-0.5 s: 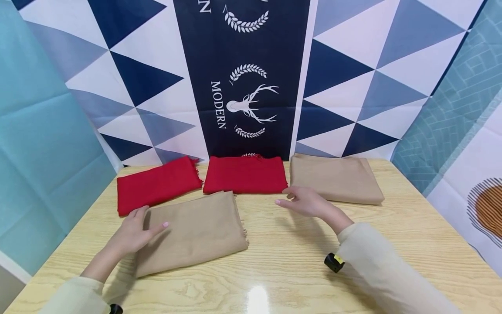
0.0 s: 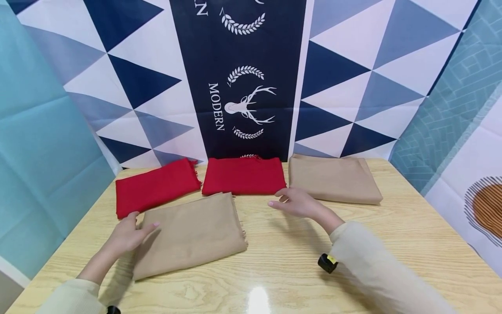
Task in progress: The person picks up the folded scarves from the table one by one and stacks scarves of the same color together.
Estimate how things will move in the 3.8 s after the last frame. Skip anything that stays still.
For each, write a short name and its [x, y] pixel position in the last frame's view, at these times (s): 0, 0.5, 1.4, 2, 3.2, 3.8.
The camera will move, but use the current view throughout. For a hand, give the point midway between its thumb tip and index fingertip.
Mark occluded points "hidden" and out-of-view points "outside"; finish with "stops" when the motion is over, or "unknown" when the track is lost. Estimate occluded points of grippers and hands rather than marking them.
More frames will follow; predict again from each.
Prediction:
left hand: [156, 218] [153, 218] [150, 220] [150, 221] [151, 232] [153, 232]
right hand: [281, 200] [274, 202] [261, 206] [254, 208] [245, 211] [241, 216]

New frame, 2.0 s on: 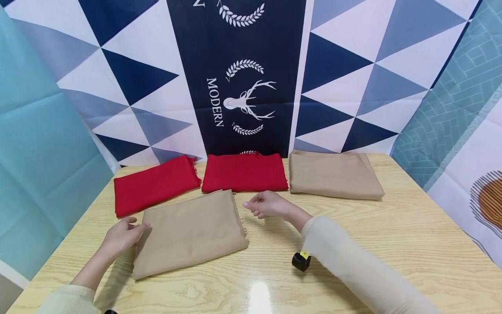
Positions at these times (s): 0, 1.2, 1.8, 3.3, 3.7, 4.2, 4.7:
left hand: [150, 220] [150, 231] [152, 231] [156, 229] [158, 231] stops
right hand: [255, 206] [246, 209] [241, 214] [244, 215] [241, 211] stops

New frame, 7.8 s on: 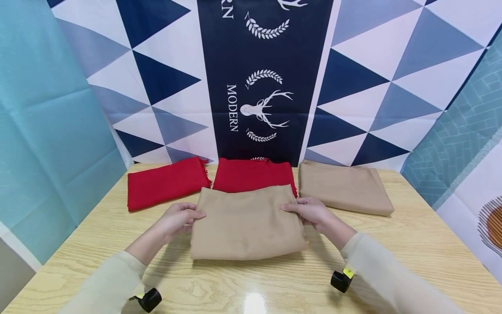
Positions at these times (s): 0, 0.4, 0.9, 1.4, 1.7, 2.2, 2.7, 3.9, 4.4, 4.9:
folded beige scarf: [247, 223] [254, 225] [261, 227] [267, 229] [272, 229] [279, 228] [284, 227] [294, 230] [299, 228] [303, 227]
left hand: [212, 212] [217, 213] [224, 214] [229, 215] [233, 215] [239, 214] [244, 212] [253, 213] [258, 211] [261, 212]
right hand: [289, 208] [295, 211] [303, 212] [309, 215] [314, 216] [321, 215] [327, 215] [339, 218] [346, 216] [350, 215]

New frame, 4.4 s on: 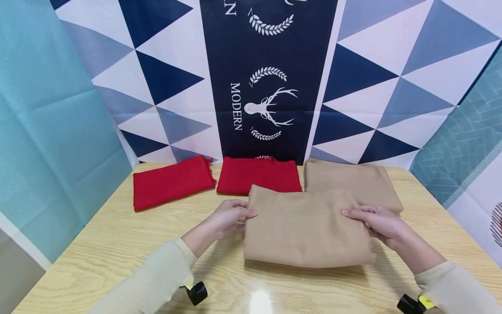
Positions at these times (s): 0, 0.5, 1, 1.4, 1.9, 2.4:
folded beige scarf: [305, 227] [309, 226] [312, 227] [316, 229] [319, 229] [322, 230]
left hand: [263, 210] [266, 211] [268, 212] [272, 213] [274, 214] [277, 214]
right hand: [353, 215] [358, 213] [362, 215] [365, 216] [370, 217] [372, 217]

